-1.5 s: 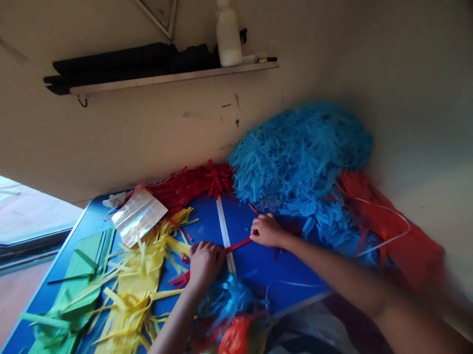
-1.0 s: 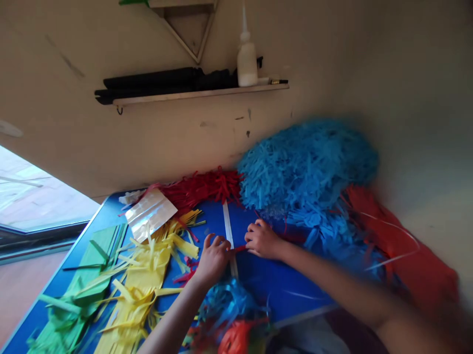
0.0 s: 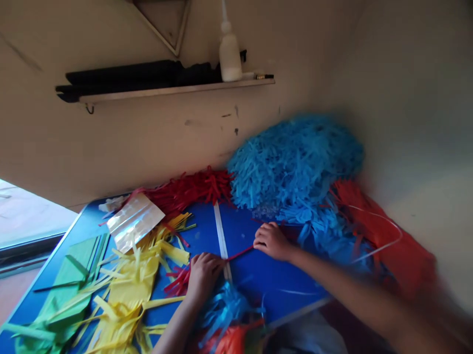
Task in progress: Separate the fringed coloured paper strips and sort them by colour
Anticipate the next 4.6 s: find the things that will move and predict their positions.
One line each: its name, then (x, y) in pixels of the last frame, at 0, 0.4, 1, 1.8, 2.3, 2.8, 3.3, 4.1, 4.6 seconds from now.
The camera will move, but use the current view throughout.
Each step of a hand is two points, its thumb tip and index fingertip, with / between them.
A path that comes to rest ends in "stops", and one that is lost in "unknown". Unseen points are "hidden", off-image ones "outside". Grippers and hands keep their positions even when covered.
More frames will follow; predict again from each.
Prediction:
red fringed paper strip: (239, 254) (240, 255) (235, 254) (238, 274) (238, 290) (207, 295) (224, 298) (238, 274) (241, 274)
left hand: (223, 263)/(225, 265) (225, 258)/(225, 262) (231, 261)/(238, 261) (229, 278)/(239, 271) (234, 279)/(239, 272) (195, 272)/(194, 272) (231, 268)/(228, 269) (237, 274)/(242, 273) (237, 276)/(239, 281)
right hand: (254, 246)/(256, 247) (254, 244)/(256, 246) (245, 252)/(244, 255) (237, 277)/(239, 274) (237, 270)/(235, 266) (246, 235)/(241, 233) (238, 264)/(238, 265) (247, 270)/(242, 270) (249, 275)/(243, 271)

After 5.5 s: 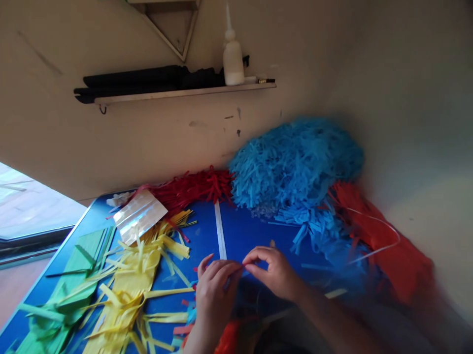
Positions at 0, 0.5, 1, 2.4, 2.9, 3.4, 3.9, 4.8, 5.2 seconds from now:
red fringed paper strip: (242, 268) (239, 275) (236, 283) (229, 300) (196, 305) (216, 302) stops
thin white ribbon: (399, 239) (364, 251) (387, 233) (307, 258) (327, 243) (342, 232) stops
yellow fringed paper strip: hidden hidden hidden hidden hidden (135, 289) (135, 280) (96, 275) (152, 243)
right hand: (246, 263)/(243, 268) (355, 204)/(354, 204) (324, 208)/(318, 209) (262, 235)/(261, 248) unknown

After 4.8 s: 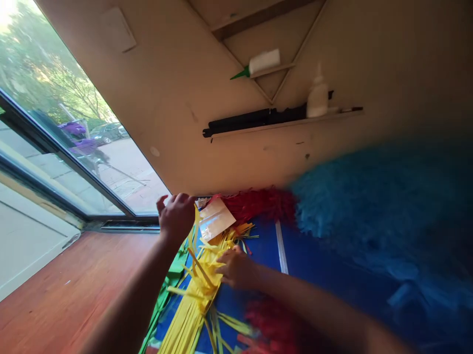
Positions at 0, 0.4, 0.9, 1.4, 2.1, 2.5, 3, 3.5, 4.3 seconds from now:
yellow fringed paper strip: (200, 251) (238, 239) (260, 240) (308, 269) (305, 263) (310, 269) (306, 267) (314, 275) (309, 279)
left hand: (190, 202)/(195, 201) (238, 219)/(243, 220) (256, 241)/(263, 237) (299, 283)/(309, 282) (278, 275)/(290, 264) (293, 276)/(294, 284) (292, 267)/(291, 275) (302, 277)/(303, 282) (293, 273)/(292, 283)
right hand: (220, 280)/(218, 273) (235, 259)/(234, 232) unknown

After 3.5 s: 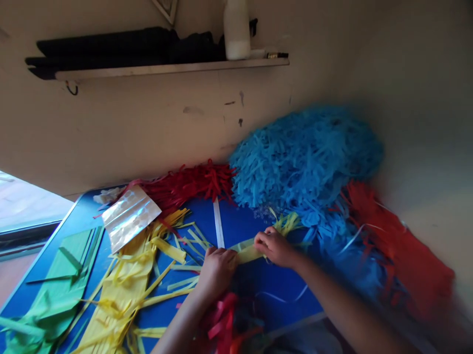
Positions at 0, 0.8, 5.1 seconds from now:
yellow fringed paper strip: (248, 251) (243, 256) (236, 257)
left hand: (236, 258)/(237, 261) (229, 256)/(229, 266) (230, 277)/(233, 276)
right hand: (253, 244)/(255, 247) (252, 245)/(256, 249) (238, 252)/(238, 253)

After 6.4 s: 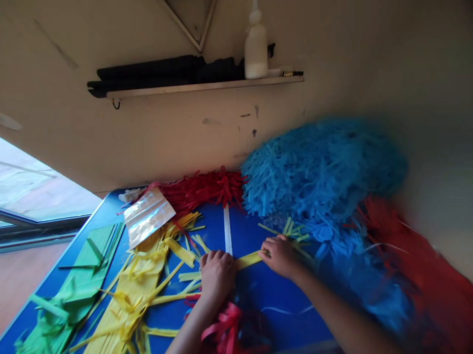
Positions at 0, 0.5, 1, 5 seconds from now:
left hand: (233, 259)/(232, 264) (244, 268)/(243, 265) (236, 266)/(243, 267) (235, 270)/(234, 267)
right hand: (261, 251)/(263, 254) (258, 261)/(258, 263) (257, 258)/(257, 264) (257, 256)/(256, 257)

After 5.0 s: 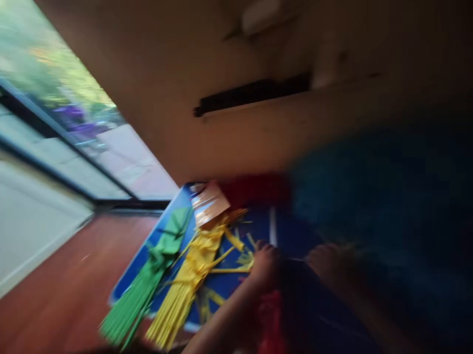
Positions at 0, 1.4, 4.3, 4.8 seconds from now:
yellow fringed paper strip: (294, 260) (308, 258) hidden hidden
left hand: (284, 266)/(282, 262) (297, 261)/(301, 263) unknown
right hand: (309, 259)/(307, 259) (319, 257)/(320, 261) unknown

